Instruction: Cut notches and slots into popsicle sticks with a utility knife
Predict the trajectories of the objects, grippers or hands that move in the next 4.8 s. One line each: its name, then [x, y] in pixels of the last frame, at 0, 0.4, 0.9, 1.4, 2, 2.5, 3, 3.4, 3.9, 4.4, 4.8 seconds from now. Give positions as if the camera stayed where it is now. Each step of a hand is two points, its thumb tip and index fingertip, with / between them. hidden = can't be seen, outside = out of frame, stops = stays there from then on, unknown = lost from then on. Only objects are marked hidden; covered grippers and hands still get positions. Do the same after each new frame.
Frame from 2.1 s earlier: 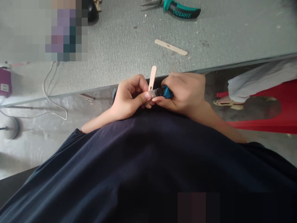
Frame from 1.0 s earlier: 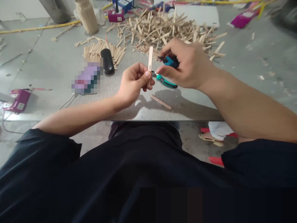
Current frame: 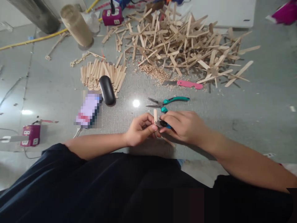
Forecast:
left hand: [158, 132]/[152, 127] [160, 127]/[153, 123] [154, 127]/[150, 123] [153, 125]/[149, 123] [154, 128]/[149, 126] [155, 127]/[149, 122] [156, 126]/[151, 123] [156, 126]/[151, 124] [159, 129]/[148, 125] [160, 133]/[147, 129] [160, 125]/[149, 122]
right hand: [158, 132]/[161, 122] [161, 126]/[162, 118] [158, 123]/[162, 120] [155, 126]/[159, 120] [157, 126]/[160, 121] [157, 129]/[159, 119] [159, 128]/[160, 117] [160, 129]/[159, 117] [158, 132]/[162, 123] [156, 134]/[162, 128] [158, 130]/[160, 121]

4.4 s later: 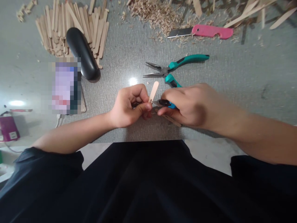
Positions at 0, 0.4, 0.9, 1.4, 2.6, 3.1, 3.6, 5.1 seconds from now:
slotted wooden popsicle stick: [151, 100] [152, 92] [151, 90] [151, 90] [148, 88] [145, 85] [149, 91] [149, 94]
blue and black utility knife: [170, 105] [173, 96] [173, 97] [173, 97] [170, 89] [173, 85] [171, 95] [170, 97]
left hand: [163, 112]/[143, 107] [162, 100]/[146, 98] [161, 96]/[145, 96] [162, 96]/[145, 96] [153, 99]/[144, 96] [157, 99]/[142, 93] [159, 105]/[145, 98] [162, 105]/[143, 100]
right hand: [156, 113]/[163, 105] [158, 108]/[160, 95] [158, 108]/[165, 96] [158, 108]/[164, 96] [159, 99]/[160, 83] [163, 95]/[160, 79] [164, 104]/[159, 87] [157, 106]/[158, 91]

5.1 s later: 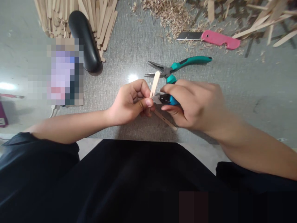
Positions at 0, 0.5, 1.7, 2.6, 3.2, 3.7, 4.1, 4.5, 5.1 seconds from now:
blue and black utility knife: [172, 100] [183, 91] [172, 104] [170, 98] [176, 97] [176, 98] [176, 99] [175, 99] [171, 102]
left hand: [164, 108]/[144, 100] [158, 104]/[145, 98] [159, 113]/[144, 106] [160, 103]/[145, 96] [161, 103]/[145, 97] [159, 106]/[146, 99] [161, 108]/[146, 101] [160, 106]/[144, 104] [150, 105]/[142, 106]
right hand: [158, 108]/[160, 92] [166, 104]/[166, 76] [162, 112]/[159, 101] [155, 106]/[159, 82] [165, 109]/[161, 83] [166, 109]/[159, 88] [166, 108]/[159, 91] [164, 109]/[160, 90] [160, 110]/[156, 95]

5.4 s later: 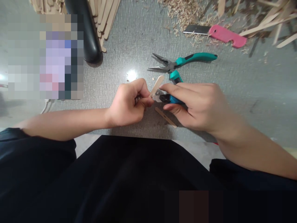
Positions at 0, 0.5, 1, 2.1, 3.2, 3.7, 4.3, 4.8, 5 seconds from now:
slotted wooden popsicle stick: [151, 95] [153, 89] [153, 89] [154, 89] [154, 89] [155, 94] stops
blue and black utility knife: [173, 99] [175, 94] [181, 93] [179, 94] [179, 93] [177, 97] [180, 99] [180, 97] [181, 96]
left hand: [148, 100]/[143, 102] [165, 95]/[146, 97] [162, 95]/[147, 97] [164, 96]/[147, 98] [163, 97]/[147, 98] [159, 102]/[147, 104] [160, 104]/[149, 100] stops
right hand: [162, 106]/[157, 90] [159, 103]/[162, 80] [166, 103]/[165, 77] [167, 104]/[164, 83] [168, 104]/[164, 84] [166, 108]/[160, 89] [169, 113]/[161, 92] [167, 108]/[160, 88] [169, 108]/[162, 87]

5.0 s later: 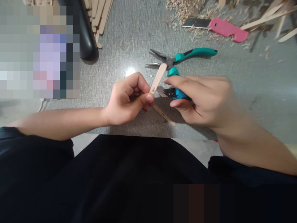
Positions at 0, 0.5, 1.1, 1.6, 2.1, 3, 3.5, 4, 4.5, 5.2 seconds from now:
slotted wooden popsicle stick: [153, 90] [154, 94] [156, 86] [157, 84] [160, 82] [161, 84] [156, 94] [156, 100] [161, 97] [161, 89]
blue and black utility knife: [179, 94] [177, 98] [184, 89] [180, 92] [181, 91] [185, 93] [179, 99] [177, 103] [178, 102] [205, 88]
left hand: [159, 102]/[145, 99] [158, 105]/[146, 102] [161, 97]/[151, 94] [162, 94]/[154, 93] [162, 100]/[154, 94] [166, 102]/[150, 97] [163, 106]/[145, 104] [164, 121]/[142, 107] [168, 118]/[150, 104] [167, 108]/[150, 100]
right hand: [167, 106]/[160, 84] [164, 108]/[155, 107] [173, 100]/[164, 92] [166, 102]/[162, 87] [168, 102]/[163, 84] [171, 106]/[167, 87] [166, 114]/[159, 98] [167, 116]/[155, 101] [170, 117]/[157, 103] [167, 99]/[178, 76]

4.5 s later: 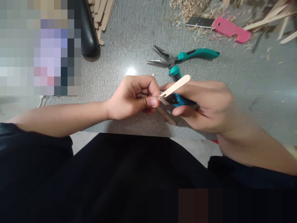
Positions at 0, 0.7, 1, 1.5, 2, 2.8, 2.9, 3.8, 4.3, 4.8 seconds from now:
slotted wooden popsicle stick: [163, 95] [164, 88] [163, 89] [153, 83] [164, 93] [160, 100] [162, 101] [162, 79] [165, 81] [166, 81]
blue and black utility knife: [181, 100] [208, 87] [197, 100] [182, 107] [188, 99] [179, 103] [177, 104] [187, 93] [176, 103] [181, 101]
left hand: [171, 116]/[152, 102] [169, 107]/[152, 99] [164, 85]/[160, 98] [169, 96]/[157, 94] [171, 106]/[159, 106] [167, 119]/[156, 113] [168, 118]/[154, 114] [164, 94]/[161, 93] [169, 97]/[161, 95] [170, 98]/[162, 95]
right hand: [172, 116]/[159, 102] [170, 98]/[182, 74] [176, 91]/[172, 88] [157, 112]/[169, 105] [169, 112]/[179, 103] [160, 115]/[171, 105] [159, 115]/[165, 102] [165, 103]/[179, 96] [164, 92]/[155, 80] [166, 95]/[160, 90]

